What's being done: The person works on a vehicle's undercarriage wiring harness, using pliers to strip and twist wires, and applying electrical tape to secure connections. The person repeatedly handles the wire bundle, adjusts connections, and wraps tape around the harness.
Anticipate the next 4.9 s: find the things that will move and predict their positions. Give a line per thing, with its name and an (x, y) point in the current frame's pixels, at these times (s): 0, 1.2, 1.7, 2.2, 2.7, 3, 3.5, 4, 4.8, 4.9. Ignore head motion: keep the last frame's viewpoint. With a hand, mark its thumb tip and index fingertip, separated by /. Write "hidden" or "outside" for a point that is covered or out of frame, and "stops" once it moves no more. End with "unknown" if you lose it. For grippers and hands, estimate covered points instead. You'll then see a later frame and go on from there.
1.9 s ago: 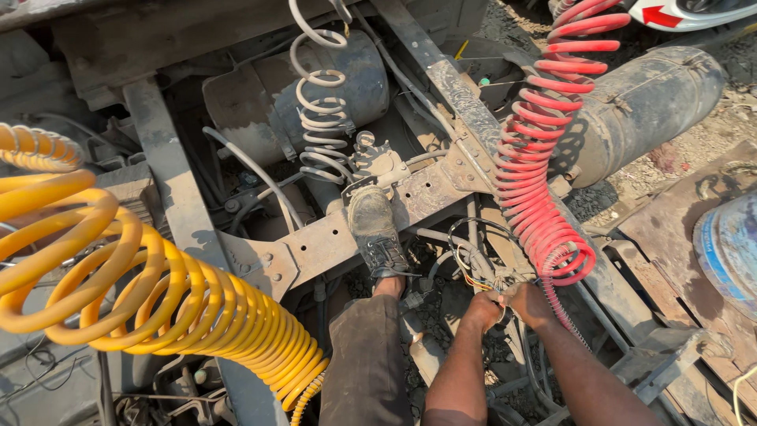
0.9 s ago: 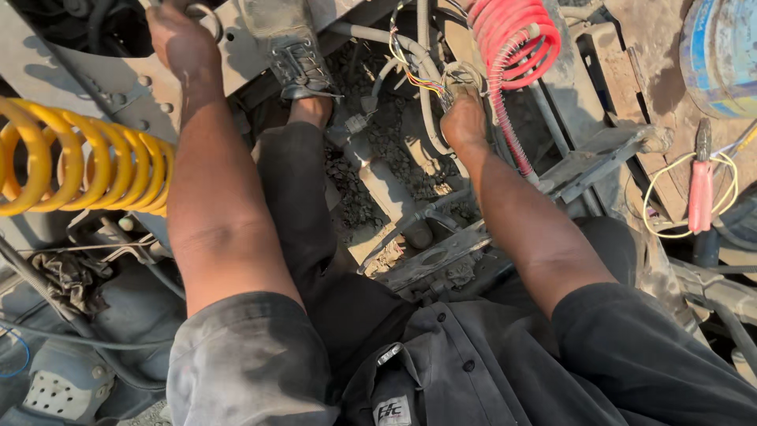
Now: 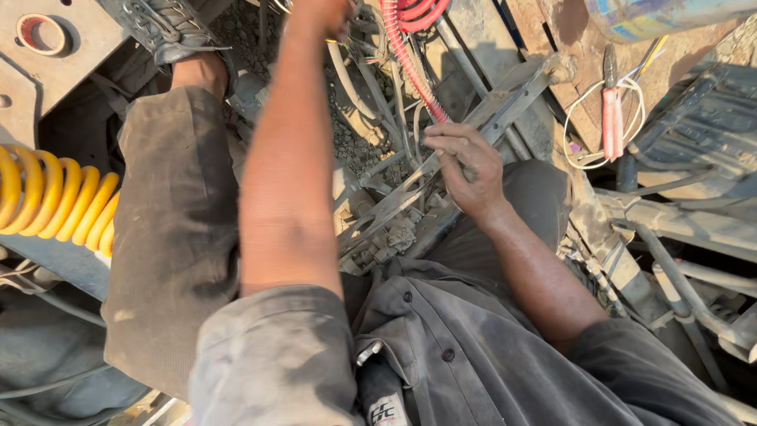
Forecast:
right hand: (443, 147)/(436, 139) (389, 58)/(387, 54) (389, 49)/(385, 43) (387, 61)/(386, 51) (394, 55)/(385, 42) (390, 53)/(390, 38) (393, 46)/(389, 45) (396, 41)/(399, 40) (388, 59)/(391, 42) (389, 61)/(395, 49)

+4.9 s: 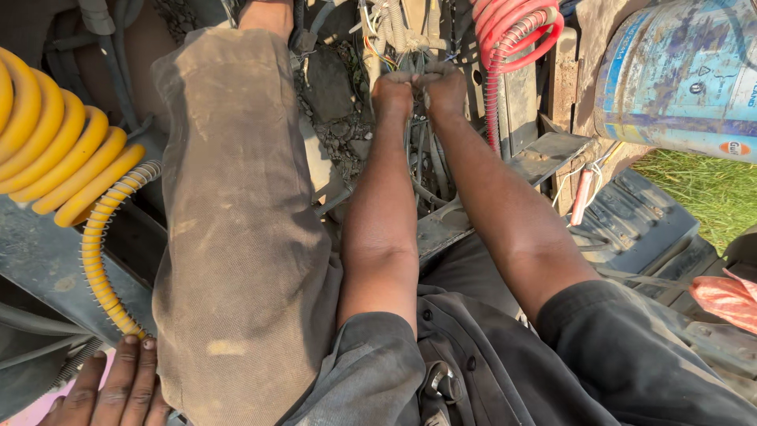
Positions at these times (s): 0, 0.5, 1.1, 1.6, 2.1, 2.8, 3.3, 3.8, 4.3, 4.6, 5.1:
wiring harness with coloured wires: (408, 62) (412, 63) (410, 59) (407, 64) (407, 63) (409, 73) (396, 63) (400, 43) (394, 67) (396, 42) (396, 34)
left hand: (408, 78)/(414, 71) (409, 70)/(416, 68) (417, 67)/(421, 70) (407, 80)/(415, 71) (416, 91)/(418, 73) (412, 92)/(422, 82) (403, 74)/(390, 68) (413, 44)/(401, 52) (404, 72)/(410, 63) (402, 45)/(394, 57) (402, 35)/(396, 38)
right hand: (412, 75)/(421, 66) (420, 82)/(414, 84) (418, 78)/(419, 78) (418, 82)/(415, 81) (422, 84)/(420, 81) (418, 88)/(419, 88) (396, 81)/(396, 68) (403, 70)/(404, 66) (400, 68)/(395, 72) (397, 73)/(402, 57) (404, 51)/(403, 46)

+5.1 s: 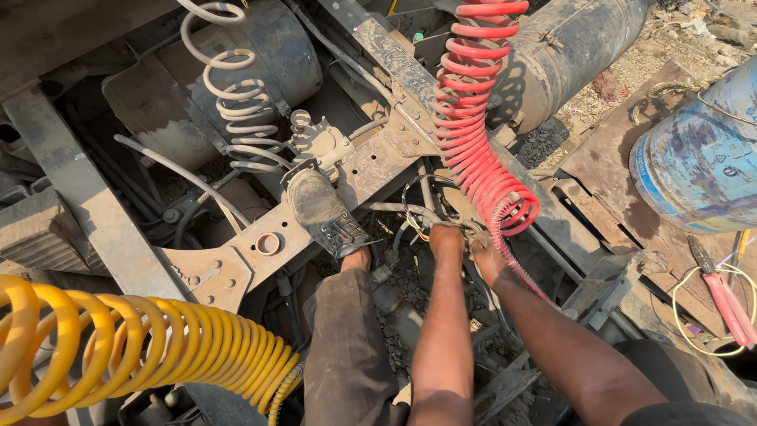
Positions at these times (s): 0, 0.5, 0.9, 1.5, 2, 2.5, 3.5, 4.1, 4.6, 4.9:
wiring harness with coloured wires: (457, 227) (463, 234) (468, 238) (474, 223) (465, 231) (472, 240) (461, 245) (463, 246) (464, 246) (470, 243)
left hand: (459, 227)/(457, 230) (473, 229)/(477, 228) (476, 250)/(480, 242) (482, 220)/(481, 229) (462, 235)/(467, 234) (473, 249)/(478, 239) (440, 231)/(437, 239) (423, 270)/(413, 277) (431, 235)/(427, 226) (464, 251)/(467, 243)
right hand: (467, 235)/(466, 232) (474, 242)/(473, 242) (478, 245)/(476, 250) (478, 248)/(478, 239) (472, 245)/(472, 240) (478, 249)/(478, 252) (484, 253)/(480, 247) (479, 249)/(476, 246) (479, 253)/(475, 247) (480, 255)/(478, 252)

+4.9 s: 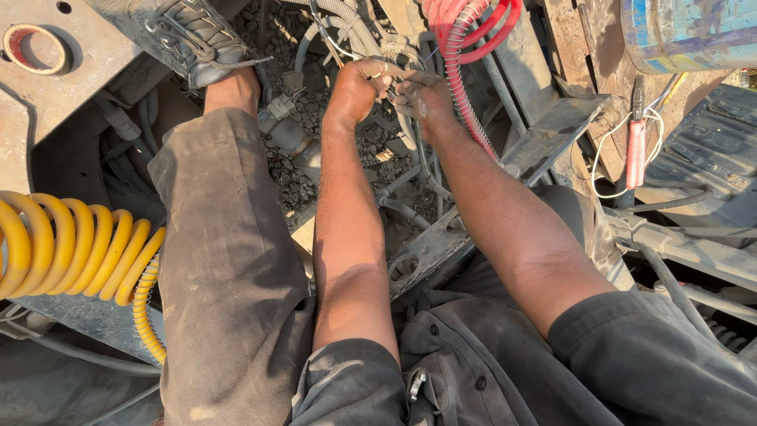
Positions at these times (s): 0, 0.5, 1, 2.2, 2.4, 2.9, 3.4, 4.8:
wiring harness with coloured wires: (396, 66) (395, 65) (394, 67) (400, 62) (406, 58) (395, 64) (405, 54) (397, 63)
left hand: (388, 76)/(392, 66) (386, 77)/(392, 70) (388, 82)/(394, 70) (397, 79)/(393, 63) (398, 75)/(405, 55) (393, 77)/(399, 74) (400, 66)/(399, 59) (392, 66)/(394, 66)
right hand: (406, 84)/(404, 79) (404, 84)/(400, 81) (401, 83)/(400, 79) (406, 78)/(403, 80) (406, 73)/(405, 77) (409, 78)/(406, 84) (409, 68)/(413, 68) (399, 68)/(399, 76)

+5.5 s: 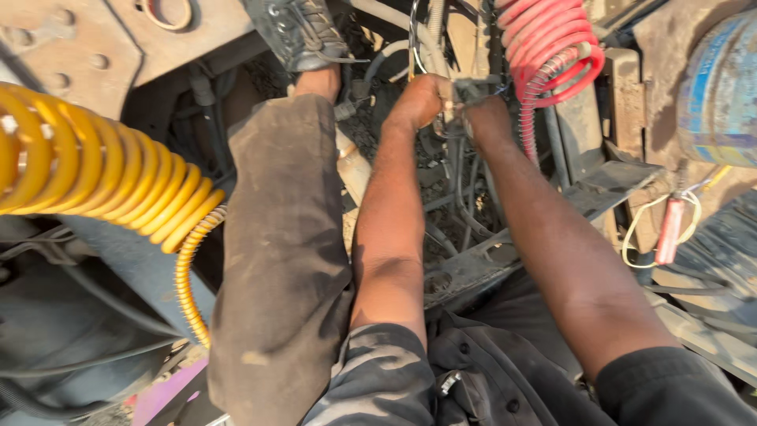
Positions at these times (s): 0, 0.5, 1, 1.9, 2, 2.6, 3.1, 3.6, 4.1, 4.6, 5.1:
roll of black electrical tape: (169, 9) (169, 9) (163, 10) outside outside hidden hidden (417, 133) (435, 132) (442, 138) (445, 132)
wiring harness with coloured wires: (460, 95) (452, 91) (428, 93) (426, 90) (428, 86) (411, 80) (421, 89) (446, 109) (446, 113) (457, 111) (458, 102)
left hand: (446, 99)/(458, 95) (438, 48)/(447, 28) outside outside outside (552, 315)/outside outside (424, 120)/(427, 109) (443, 132)/(441, 116) (454, 129)/(449, 128) (453, 109)/(453, 114)
right hand: (458, 104)/(457, 104) (446, 103)/(450, 108) (427, 95)/(424, 101) (429, 93)/(436, 103) (425, 90)/(433, 99) (410, 82)/(416, 88) (421, 101)/(425, 106) (453, 112)/(452, 113) (447, 124)/(446, 117) (463, 117)/(462, 119) (456, 124)/(460, 120)

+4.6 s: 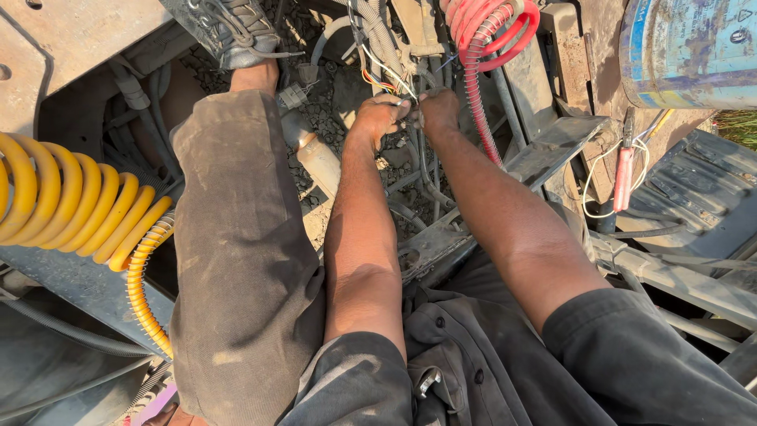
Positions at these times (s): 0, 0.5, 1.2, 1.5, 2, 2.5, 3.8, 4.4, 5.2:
roll of black electrical tape: (401, 116) (403, 109) (407, 100) (408, 96) (407, 97) hidden (405, 84) (396, 97) (405, 100)
wiring harness with coloured wires: (410, 86) (409, 77) (405, 71) (403, 82) (403, 69) (402, 74) (392, 55) (394, 66) (402, 66)
left hand: (410, 105)/(405, 105) (405, 84)/(406, 90) (421, 83)/(394, 83) (398, 83)/(390, 88) (412, 90)/(409, 88) (408, 77)/(404, 86) (405, 64)/(398, 67) (407, 66)/(407, 74) (415, 76)/(414, 71)
right hand: (417, 93)/(416, 94) (411, 100)/(414, 95) (409, 108)/(406, 102) (410, 98)/(403, 103) (414, 97)/(421, 92) (406, 97)/(406, 91) (403, 95)/(411, 59) (408, 94)/(411, 71) (407, 103)/(410, 63)

